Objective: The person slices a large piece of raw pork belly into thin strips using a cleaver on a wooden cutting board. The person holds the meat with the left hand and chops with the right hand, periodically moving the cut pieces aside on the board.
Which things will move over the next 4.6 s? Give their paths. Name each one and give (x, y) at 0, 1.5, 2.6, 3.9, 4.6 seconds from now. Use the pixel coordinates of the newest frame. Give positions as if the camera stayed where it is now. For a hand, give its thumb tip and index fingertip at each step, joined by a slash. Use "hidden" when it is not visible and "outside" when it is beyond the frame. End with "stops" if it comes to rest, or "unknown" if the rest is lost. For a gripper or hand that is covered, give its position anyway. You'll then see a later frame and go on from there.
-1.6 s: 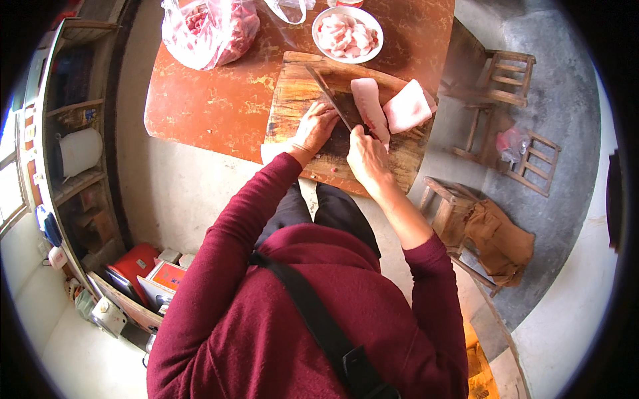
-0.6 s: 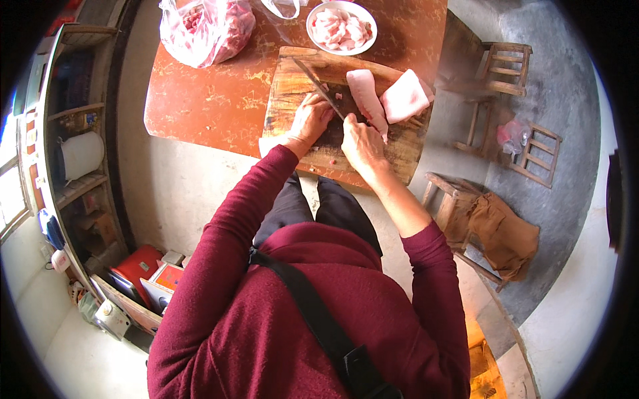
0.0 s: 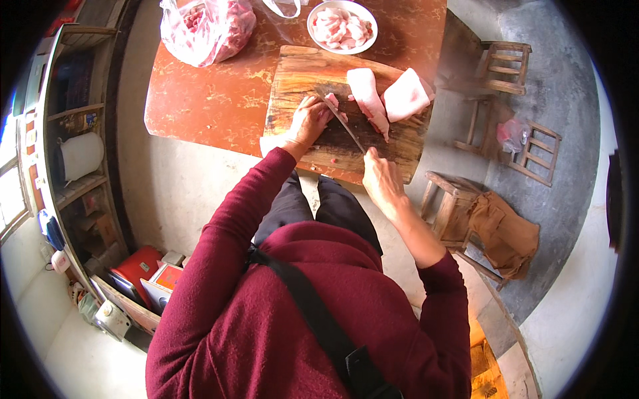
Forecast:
metal cleaver: (341, 121) (340, 98) (344, 131) (315, 86) (341, 125)
pile of pork slices: hidden (338, 113) (352, 126) stops
right hand: (371, 163)/(371, 160) (364, 143)/(366, 140) (365, 176)/(367, 171) (338, 127)/(342, 129) (362, 173)/(364, 170)

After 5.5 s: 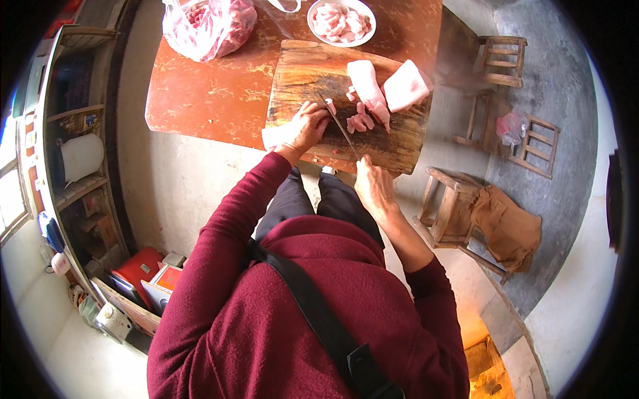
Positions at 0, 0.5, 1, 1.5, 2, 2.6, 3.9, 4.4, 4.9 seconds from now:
metal cleaver: (339, 126) (329, 92) (325, 115) (342, 100) (308, 99) (332, 119) (319, 125) (324, 111) (322, 123)
raw pork belly strip: (312, 122) (310, 122) (306, 123) (307, 121) (301, 124) (303, 123) (300, 128) stops
left hand: (327, 119)/(330, 113) (330, 121)/(333, 113) (324, 120)/(327, 111) (325, 122)/(326, 110) (319, 123)/(322, 113) (319, 119)/(320, 112) (317, 128)/(319, 120) stops
right hand: (362, 169)/(365, 165) (350, 135)/(353, 134) (351, 157)/(353, 154) (362, 146)/(364, 144) (335, 140)/(339, 139) (361, 165)/(363, 162) (350, 165)/(351, 162) (350, 143)/(353, 144) (351, 165)/(351, 161)

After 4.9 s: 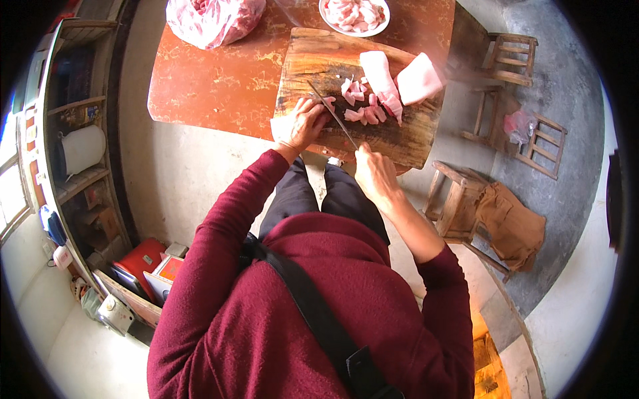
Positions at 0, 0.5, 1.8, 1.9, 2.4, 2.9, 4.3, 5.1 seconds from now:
metal cleaver: (332, 114) (337, 86) (365, 96) (365, 99) (357, 119) (326, 71) (350, 103) (350, 115)
raw pork belly strip: (309, 118) (308, 118) (326, 104) (334, 103) (329, 106) stops
pile of pork slices: (363, 104) (363, 104) (375, 107) (376, 107) (365, 98) stops
left hand: (327, 117)/(330, 108) (325, 116)/(328, 107) (336, 118)/(347, 95) (343, 121)/(350, 97) (341, 111)/(347, 103) (341, 108)/(344, 101) (335, 106)/(338, 98) (338, 108)/(338, 101)
right hand: (361, 158)/(362, 154) (362, 136)/(363, 130) (384, 140)/(389, 144) (382, 143)/(387, 147) (381, 166)/(383, 159) (352, 115)/(355, 110) (371, 151)/(373, 148) (375, 163)/(375, 161)

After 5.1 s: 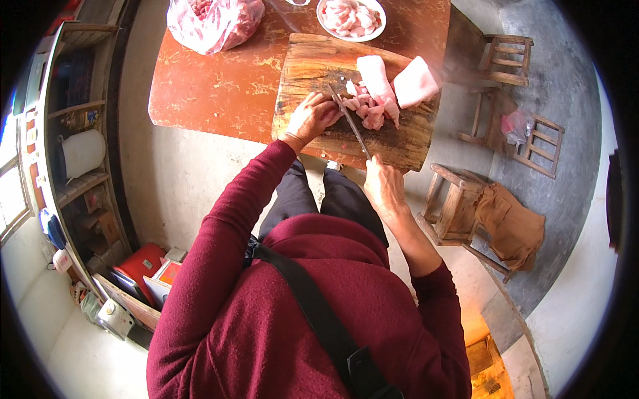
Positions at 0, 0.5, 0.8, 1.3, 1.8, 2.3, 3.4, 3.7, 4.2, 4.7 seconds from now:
metal cleaver: (348, 119) (321, 81) (355, 113) (316, 78) (354, 113) (311, 75) (307, 77) (345, 116) (317, 94) (346, 95)
left hand: (336, 112)/(336, 106) (333, 111)/(334, 104) (335, 110)/(335, 104) (332, 109)/(330, 103) (329, 110)/(328, 104) (329, 111)/(330, 103) (326, 113)/(326, 107) stops
right hand: (373, 166)/(373, 164) (347, 127)/(350, 127) (375, 163)/(377, 161) (343, 126)/(346, 123) (375, 163)/(376, 161) (338, 118)/(340, 117) (335, 121)/(337, 119) (370, 161)/(371, 158) (343, 138)/(345, 135) (368, 139)/(370, 137)

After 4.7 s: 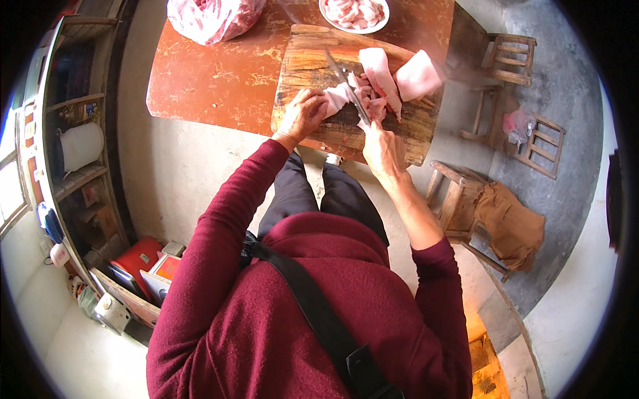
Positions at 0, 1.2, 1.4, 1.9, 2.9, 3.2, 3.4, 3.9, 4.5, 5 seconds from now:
metal cleaver: (347, 87) (340, 118) (323, 93) (343, 100) (342, 96) (332, 114) (317, 92) (337, 90) (307, 75) (329, 111)
raw pork belly strip: (321, 105) (318, 110) (317, 109) (318, 109) (317, 109) (315, 112) stops
right hand: (369, 132)/(372, 130) (367, 164)/(368, 159) (348, 137)/(350, 135) (364, 142)/(366, 142) (364, 142)/(365, 140) (361, 160)/(361, 158) (341, 135)/(342, 134) (360, 135)/(362, 136) (332, 118)/(333, 116) (358, 155)/(360, 157)

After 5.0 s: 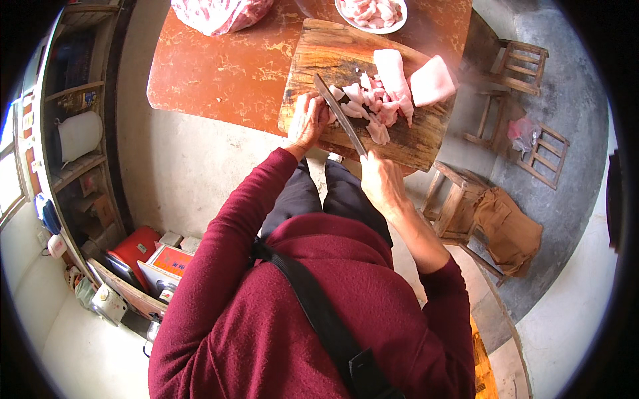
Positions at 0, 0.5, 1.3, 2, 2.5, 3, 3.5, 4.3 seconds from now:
metal cleaver: (339, 113) (307, 71) (335, 117) (323, 112) (312, 100) (329, 124) (311, 108) (330, 105)
raw pork belly strip: (319, 112) (313, 112) (313, 113) (309, 114) stops
left hand: (327, 109)/(325, 100) (321, 107)/(321, 101) (324, 117)/(322, 106) (323, 119)/(319, 107) (318, 121)/(317, 109) (318, 121)/(315, 111) (319, 121)/(315, 111) (313, 121)/(311, 111)
right hand: (367, 160)/(369, 162) (333, 121)/(334, 120) (369, 165)/(369, 160) (353, 158)/(353, 154) (346, 141)/(347, 140) (370, 171)/(369, 163) (349, 150)/(349, 148) (366, 152)/(366, 148)

